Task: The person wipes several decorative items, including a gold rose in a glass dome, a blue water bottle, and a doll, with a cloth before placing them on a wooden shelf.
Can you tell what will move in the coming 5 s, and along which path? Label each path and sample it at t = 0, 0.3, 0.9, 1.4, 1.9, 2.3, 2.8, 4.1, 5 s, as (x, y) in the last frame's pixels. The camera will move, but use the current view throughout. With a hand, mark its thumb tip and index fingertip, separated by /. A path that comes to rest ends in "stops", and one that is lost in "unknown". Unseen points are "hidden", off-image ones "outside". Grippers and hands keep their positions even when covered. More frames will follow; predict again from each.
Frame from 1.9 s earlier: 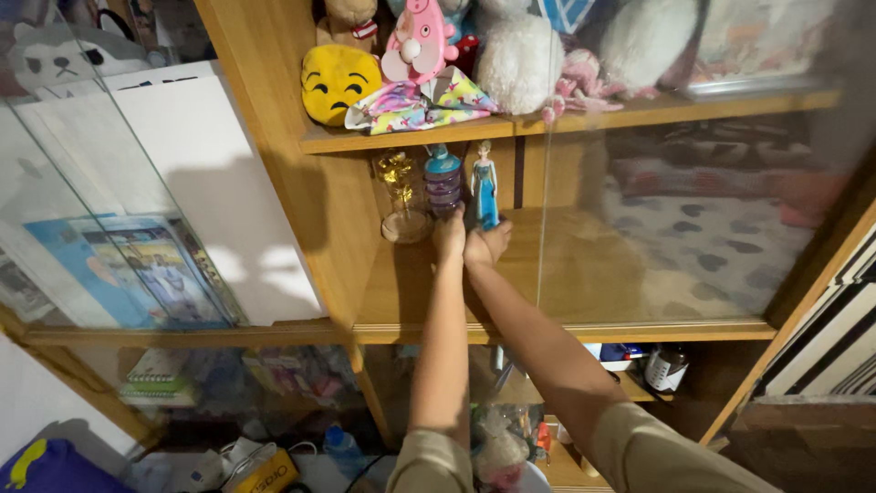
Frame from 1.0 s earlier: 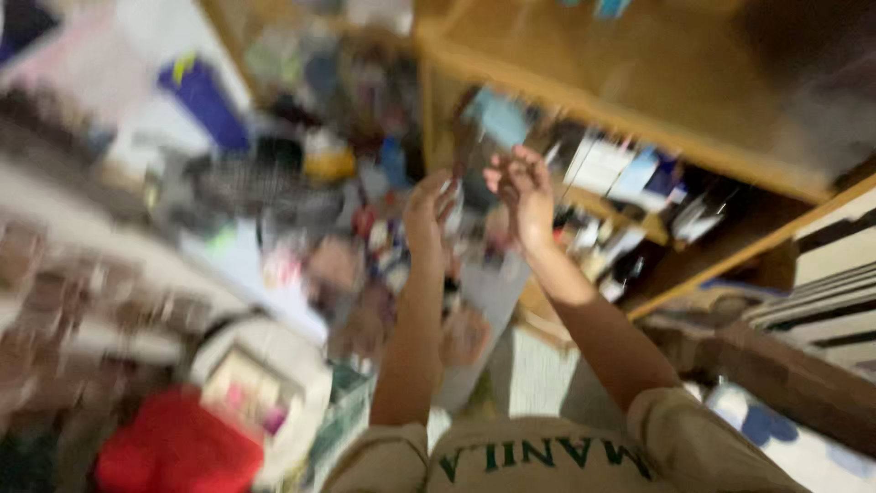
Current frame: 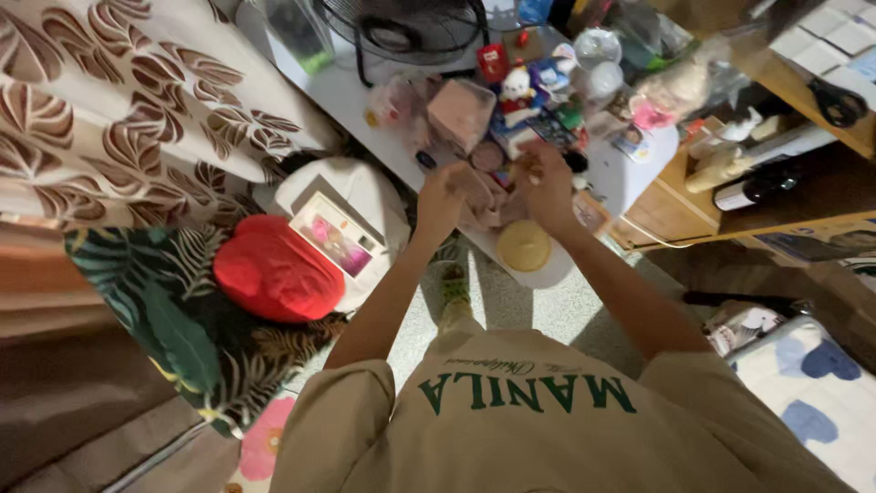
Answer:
pinkish-beige cloth: (490, 205) (490, 205) (481, 207) (462, 206) (437, 226) (443, 215) (539, 172) (691, 161) (638, 187)
plastic-wrapped pink and cream figurine: (673, 90) (673, 90) (673, 90) (673, 90) (673, 90) (673, 90) (673, 90) (690, 96) (637, 204)
small clear plastic box: (460, 112) (452, 109) (480, 163) (492, 180) (477, 186) (469, 192) (460, 199) stops
left hand: (462, 186)/(461, 160) (438, 143)/(438, 118) (467, 174)/(456, 165) (464, 205)/(465, 185) (416, 189)/(420, 191) (425, 188)/(430, 187) (540, 187)/(540, 170) (729, 90)/(730, 58) (688, 207)/(701, 191)
right hand: (519, 167)/(521, 148) (451, 121)/(462, 71) (469, 170)/(487, 141) (481, 198)/(486, 178) (458, 184)/(478, 159) (459, 208)/(456, 179) (576, 166)/(541, 161) (791, 131)/(800, 109) (688, 173)/(690, 167)

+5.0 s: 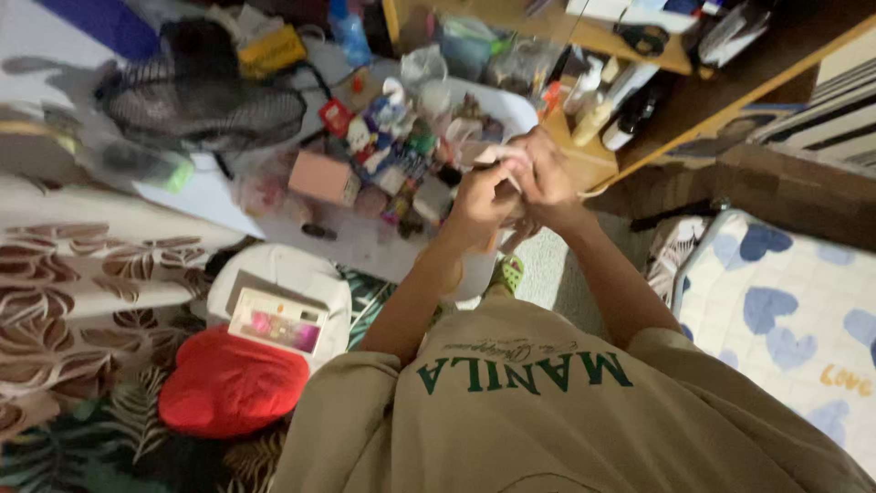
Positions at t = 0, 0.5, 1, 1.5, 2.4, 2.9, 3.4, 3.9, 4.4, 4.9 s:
pinkish-beige cloth: (504, 164) (478, 255) (395, 280) (366, 239) (336, 216) (347, 215) (364, 222) (395, 279) (424, 326) (408, 305)
plastic-wrapped pink and cream figurine: (495, 192) (451, 289) (397, 244) (347, 248) (368, 262) (368, 256) (367, 252) (319, 232) (364, 251) (380, 239)
left hand: (522, 189)/(524, 170) (476, 263)/(479, 250) (395, 241)/(389, 228) (341, 251)/(337, 241) (351, 240)/(370, 212) (329, 232)/(336, 221) (310, 220)/(354, 203) (264, 238)/(286, 199) (312, 271)/(288, 208) (332, 279)/(336, 216)
right hand: (505, 159)/(507, 151) (482, 195)/(476, 215) (402, 268)/(409, 221) (371, 288)/(387, 236) (367, 273)/(347, 256) (357, 270)/(345, 237) (374, 288)/(361, 262) (408, 292)/(405, 274) (422, 228)/(402, 231) (427, 228)/(406, 216)

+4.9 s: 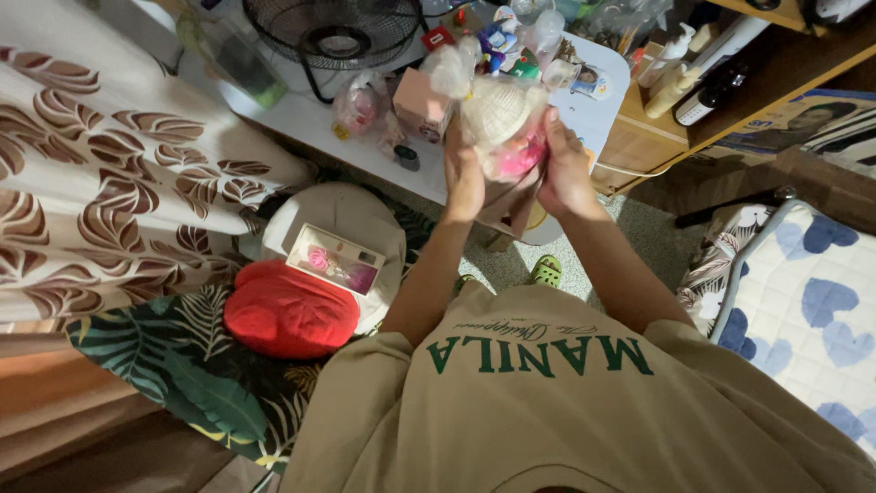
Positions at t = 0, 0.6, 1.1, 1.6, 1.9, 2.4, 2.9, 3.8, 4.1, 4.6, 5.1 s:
pinkish-beige cloth: (513, 203) (569, 127) (528, 207) (540, 185) (540, 185) (540, 185) (540, 185) hidden hidden hidden hidden
plastic-wrapped pink and cream figurine: (504, 126) (461, 130) (482, 139) (534, 128) (636, 90) outside outside outside outside outside outside
left hand: (463, 148)/(467, 95) (423, 137)/(439, 117) (430, 132)/(460, 111) (476, 109)/(516, 103) (569, 73)/(610, 63) outside outside outside outside outside outside
right hand: (558, 117)/(528, 112) (595, 104)/(607, 94) (530, 180)/(531, 162) (588, 141)/(583, 115) (677, 109)/(672, 95) outside outside outside outside outside outside

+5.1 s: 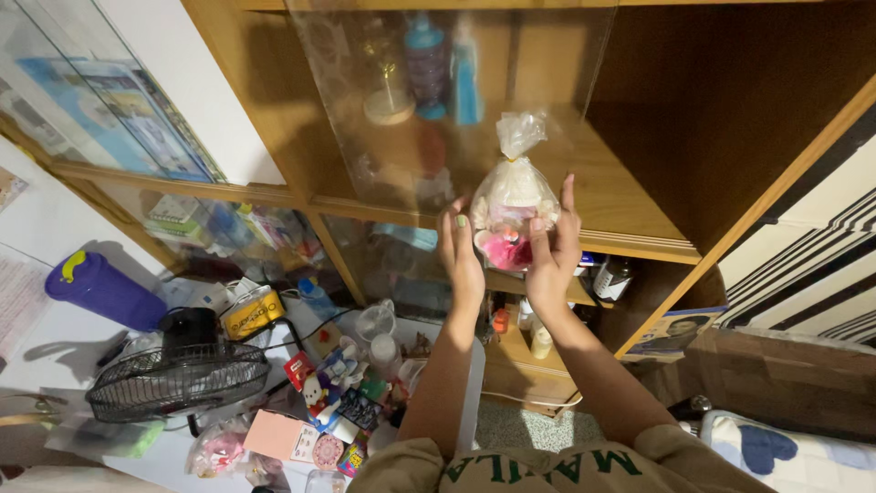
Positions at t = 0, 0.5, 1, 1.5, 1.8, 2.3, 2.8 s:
plastic-wrapped pink and cream figurine: (513, 212) (446, 199) (519, 190) (558, 157) (552, 114) (537, 82) (535, 84)
left hand: (462, 217)/(464, 200) (426, 206)/(420, 188) (499, 215)/(473, 189) (551, 189)/(525, 154) (563, 150)/(525, 123) (546, 106)/(529, 102) (539, 108)/(530, 100)
right hand: (534, 221)/(533, 211) (469, 209)/(470, 195) (540, 198)/(544, 188) (570, 183)/(575, 170) (567, 142)/(576, 133) (549, 107)/(564, 92) (547, 110)/(561, 91)

